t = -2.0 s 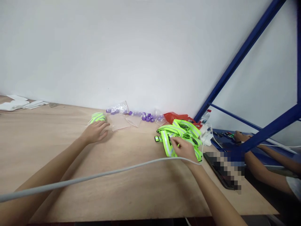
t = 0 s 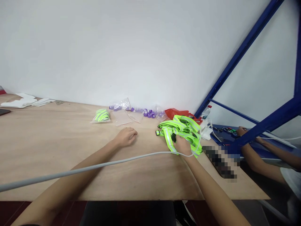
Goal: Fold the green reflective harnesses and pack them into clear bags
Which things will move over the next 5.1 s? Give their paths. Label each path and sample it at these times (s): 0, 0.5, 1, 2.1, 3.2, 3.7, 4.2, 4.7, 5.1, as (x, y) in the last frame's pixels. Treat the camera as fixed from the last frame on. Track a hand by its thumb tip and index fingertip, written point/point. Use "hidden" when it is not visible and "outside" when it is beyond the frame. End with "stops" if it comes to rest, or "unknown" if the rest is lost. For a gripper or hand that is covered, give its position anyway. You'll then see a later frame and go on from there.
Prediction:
green reflective harness with black buckles: (176, 132) (178, 133) (176, 127) (160, 110) (136, 135) (145, 145) (151, 151) (144, 144) (142, 143)
left hand: (134, 136)/(137, 136) (149, 136)/(153, 136) (169, 110)/(177, 104) (49, 18)/(61, 29) (177, 56)/(200, 18) (167, 91)/(164, 89) (133, 154)/(136, 150) (123, 140)/(119, 141) (125, 134)/(122, 137)
right hand: (173, 140)/(175, 139) (176, 135)/(177, 134) (179, 115)/(176, 109) (196, 100)/(194, 98) (129, 137)/(128, 140) unknown

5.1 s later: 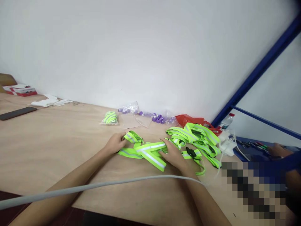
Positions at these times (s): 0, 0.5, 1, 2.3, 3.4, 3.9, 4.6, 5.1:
green reflective harness with black buckles: (148, 151) (143, 150) (144, 155) (148, 162) (146, 158) (150, 157) (151, 152) (153, 155)
left hand: (130, 139)/(128, 142) (111, 121)/(113, 121) (100, 117)/(96, 132) (108, 154)/(107, 160) (154, 147)/(152, 144) (156, 147)/(155, 143) (154, 134)/(154, 130) (147, 186)/(156, 168)
right hand: (161, 151)/(160, 141) (160, 150)/(162, 159) (158, 154)/(157, 150) (178, 138)/(181, 133) (155, 160)/(155, 161) (164, 154)/(159, 152) (165, 191)/(152, 174) (170, 168)/(165, 159)

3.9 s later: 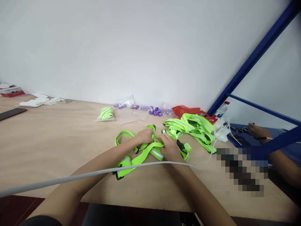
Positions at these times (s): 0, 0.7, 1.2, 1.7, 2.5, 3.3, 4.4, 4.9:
green reflective harness with black buckles: (148, 149) (149, 144) (151, 147) (150, 146) (151, 143) (144, 142) stops
left hand: (154, 139)/(152, 136) (152, 127)/(151, 123) (147, 176)/(154, 159) (139, 171)/(145, 166) (158, 167)/(162, 159) (155, 158)/(158, 150) (155, 166)/(161, 148) (158, 169)/(166, 161)
right hand: (161, 145)/(156, 144) (164, 179)/(150, 164) (168, 158)/(163, 149) (193, 142)/(193, 140) (205, 152)/(205, 149) (174, 190)/(184, 181) (196, 161)/(200, 154) (199, 149)/(201, 143)

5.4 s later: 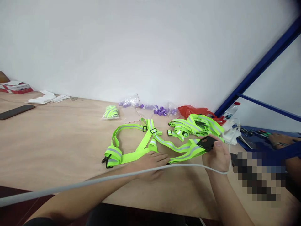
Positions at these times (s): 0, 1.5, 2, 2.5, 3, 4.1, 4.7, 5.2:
green reflective harness with black buckles: (150, 143) (152, 150) (150, 149) (150, 147) (150, 153) (150, 152) (147, 155) (148, 155)
left hand: (163, 172)/(171, 161) (111, 156)/(107, 153) (116, 156)/(113, 155) (90, 149)/(76, 153) (82, 153)/(78, 151) (172, 185)/(171, 172) (173, 188)/(181, 176) (171, 187)/(179, 180)
right hand: (214, 140)/(210, 135) (191, 170)/(188, 165) (178, 165)/(173, 159) (219, 156)/(219, 156) unknown

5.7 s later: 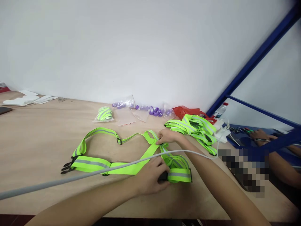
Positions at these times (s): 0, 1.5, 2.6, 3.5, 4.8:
green reflective harness with black buckles: (147, 157) (151, 153) (153, 162) (149, 166) (150, 158)
left hand: (167, 184)/(169, 174) (168, 174)/(170, 168) (165, 158)/(163, 155) (171, 165)/(170, 162) (143, 129)/(141, 126)
right hand: (158, 144)/(164, 142) (158, 123)/(159, 122) (184, 162)/(183, 156) (168, 157)/(163, 151) (172, 151)/(173, 155)

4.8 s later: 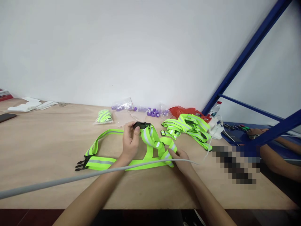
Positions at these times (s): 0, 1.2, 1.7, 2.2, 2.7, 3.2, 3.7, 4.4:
green reflective harness with black buckles: (147, 154) (150, 161) (149, 160) (149, 158) (148, 156) (152, 156) (149, 158) (147, 159)
left hand: (139, 127)/(138, 125) (155, 141)/(159, 136) (148, 135)/(153, 133) (152, 135)/(152, 131) (146, 116)/(148, 114) (150, 109)/(151, 105) (149, 111)/(149, 106) (152, 124)/(154, 116)
right hand: (168, 148)/(170, 152) (173, 142)/(171, 141) (172, 163)/(168, 156) (161, 181)/(158, 179) (159, 195)/(150, 192) (164, 190)/(164, 189) (160, 187)/(153, 189) (172, 171)/(163, 158)

